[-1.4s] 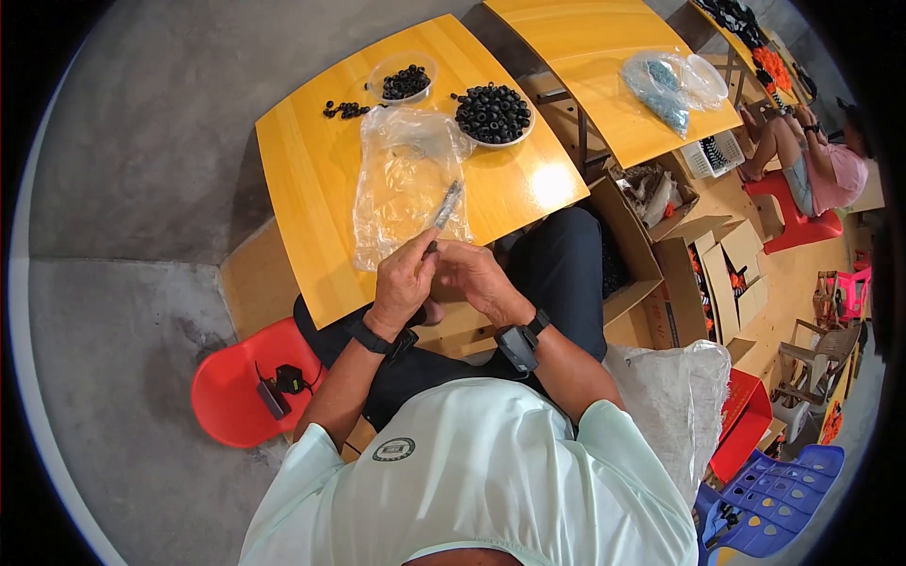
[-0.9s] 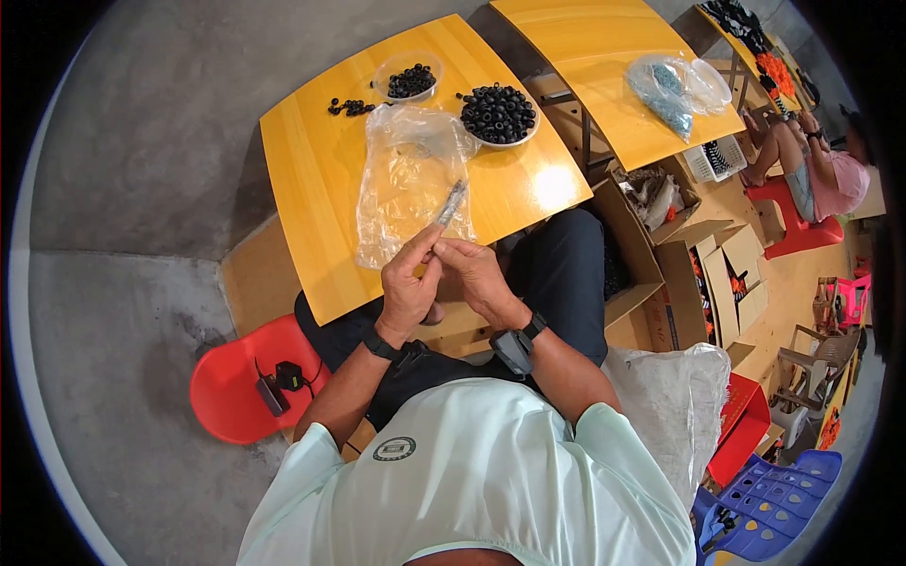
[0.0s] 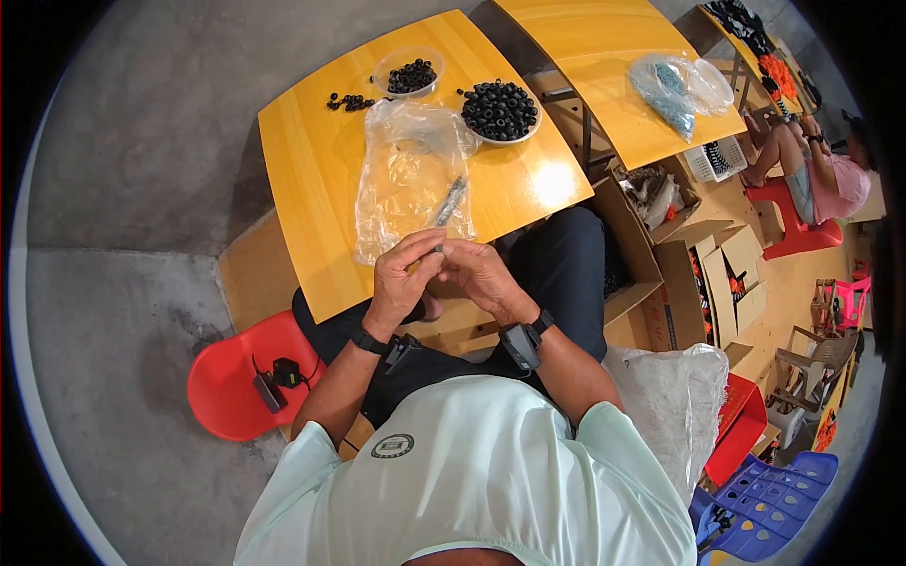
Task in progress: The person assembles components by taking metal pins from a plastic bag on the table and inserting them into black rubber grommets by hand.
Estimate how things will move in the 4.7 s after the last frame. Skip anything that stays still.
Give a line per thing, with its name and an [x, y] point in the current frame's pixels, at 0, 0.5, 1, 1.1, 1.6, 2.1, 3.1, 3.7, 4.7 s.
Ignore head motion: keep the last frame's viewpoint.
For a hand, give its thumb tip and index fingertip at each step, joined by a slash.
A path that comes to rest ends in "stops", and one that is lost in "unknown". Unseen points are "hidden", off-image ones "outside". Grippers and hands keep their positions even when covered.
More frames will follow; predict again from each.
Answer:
black rubber grommet: [439, 249] hidden hidden hidden hidden hidden [439, 239] [449, 245] [613, 217]
left hand: [437, 258]/[442, 240] [439, 262]/[446, 243] [442, 236]/[440, 251] [440, 233]/[439, 251] [433, 232]/[442, 244] [428, 227]/[432, 242] [439, 245]/[441, 226] [454, 262]/[452, 234] [406, 232]/[406, 221]
right hand: [448, 246]/[433, 246] [451, 249]/[434, 254] [439, 252]/[425, 254] [437, 251]/[423, 254] [435, 251]/[422, 243] [422, 248]/[412, 251] [450, 235]/[431, 238] [460, 239]/[439, 243] [626, 217]/[607, 204]

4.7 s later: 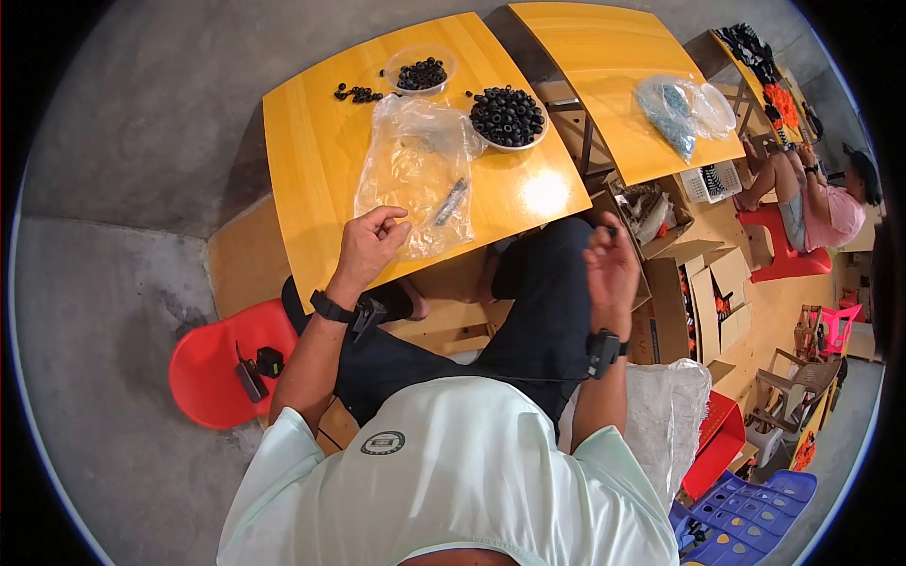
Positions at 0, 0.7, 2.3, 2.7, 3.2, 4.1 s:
bunch of small black rubber pieces: [360, 95] [360, 95] [353, 104] [350, 152] [350, 175] [350, 175]
left hand: [405, 228]/[406, 217] [415, 205]/[414, 198] [365, 107]/[362, 104] [363, 153]/[359, 149] [336, 171]/[338, 169] [342, 190]/[337, 188]
right hand: [624, 231]/[606, 217] [606, 236]/[597, 232] [511, 194]/[502, 201] [510, 192]/[501, 197] [510, 189]/[501, 195] [501, 195]/[493, 200]

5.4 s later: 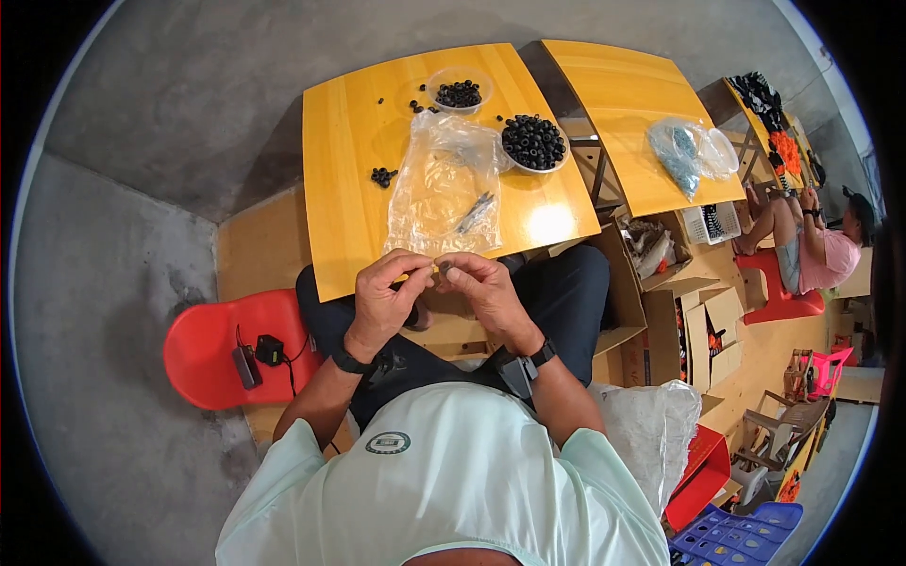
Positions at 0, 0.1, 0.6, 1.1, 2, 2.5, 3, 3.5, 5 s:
black rubber grommet: [444, 267] [443, 268] [443, 271] [442, 273] [445, 268] [446, 266] [462, 251] [471, 250] [459, 266]
left hand: [426, 272]/[429, 265] [428, 272]/[432, 264] [436, 278]/[444, 268] [434, 285]/[439, 262] [445, 286]/[452, 270] [445, 275]/[448, 257] [393, 183]/[389, 175] [397, 172]/[395, 168] [448, 268]/[457, 259]
right hand: [451, 271]/[438, 261] [448, 274]/[436, 263] [443, 281]/[435, 274] [448, 278]/[435, 270] [454, 277]/[440, 273] [457, 267]/[440, 265] [469, 253]/[454, 250] [477, 250]/[461, 245] [464, 271]/[453, 262]

